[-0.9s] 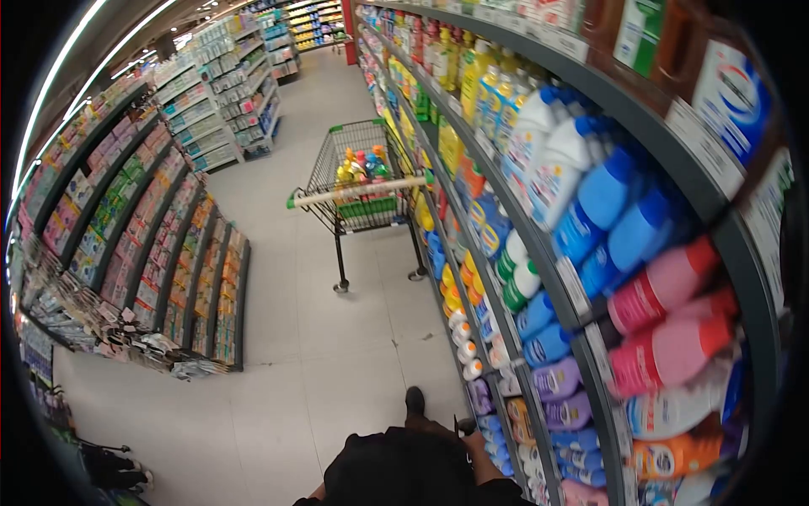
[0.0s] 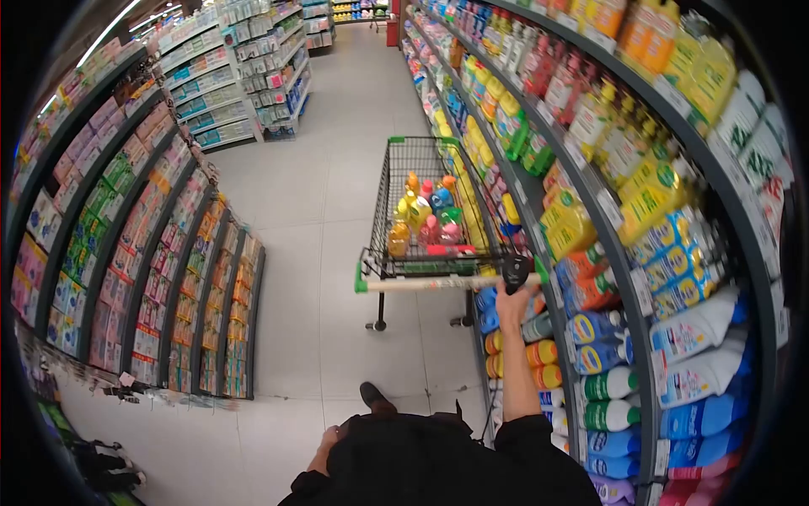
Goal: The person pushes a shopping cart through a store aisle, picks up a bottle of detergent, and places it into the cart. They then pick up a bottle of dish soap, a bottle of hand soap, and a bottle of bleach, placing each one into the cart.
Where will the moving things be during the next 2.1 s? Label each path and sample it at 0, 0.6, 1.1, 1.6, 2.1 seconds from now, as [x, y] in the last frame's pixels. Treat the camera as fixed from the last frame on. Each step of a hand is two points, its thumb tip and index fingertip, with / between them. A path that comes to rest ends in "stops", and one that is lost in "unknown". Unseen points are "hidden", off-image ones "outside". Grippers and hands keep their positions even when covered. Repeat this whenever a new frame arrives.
wire shopping cart with green trim: [432, 221] [429, 199] [424, 193] [414, 188] [417, 183]
black handheld barcode scanner: [514, 271] [497, 259] [497, 254] [505, 249] [517, 253]
left hand: [346, 429]/[342, 428] [323, 360]/[319, 362] [333, 296]/[330, 301] [296, 240]/[296, 244] [339, 195]/[339, 197]
right hand: [500, 285]/[508, 283] [493, 268]/[507, 259] [489, 266]/[505, 256] [493, 262]/[505, 259] [501, 259]/[516, 262]

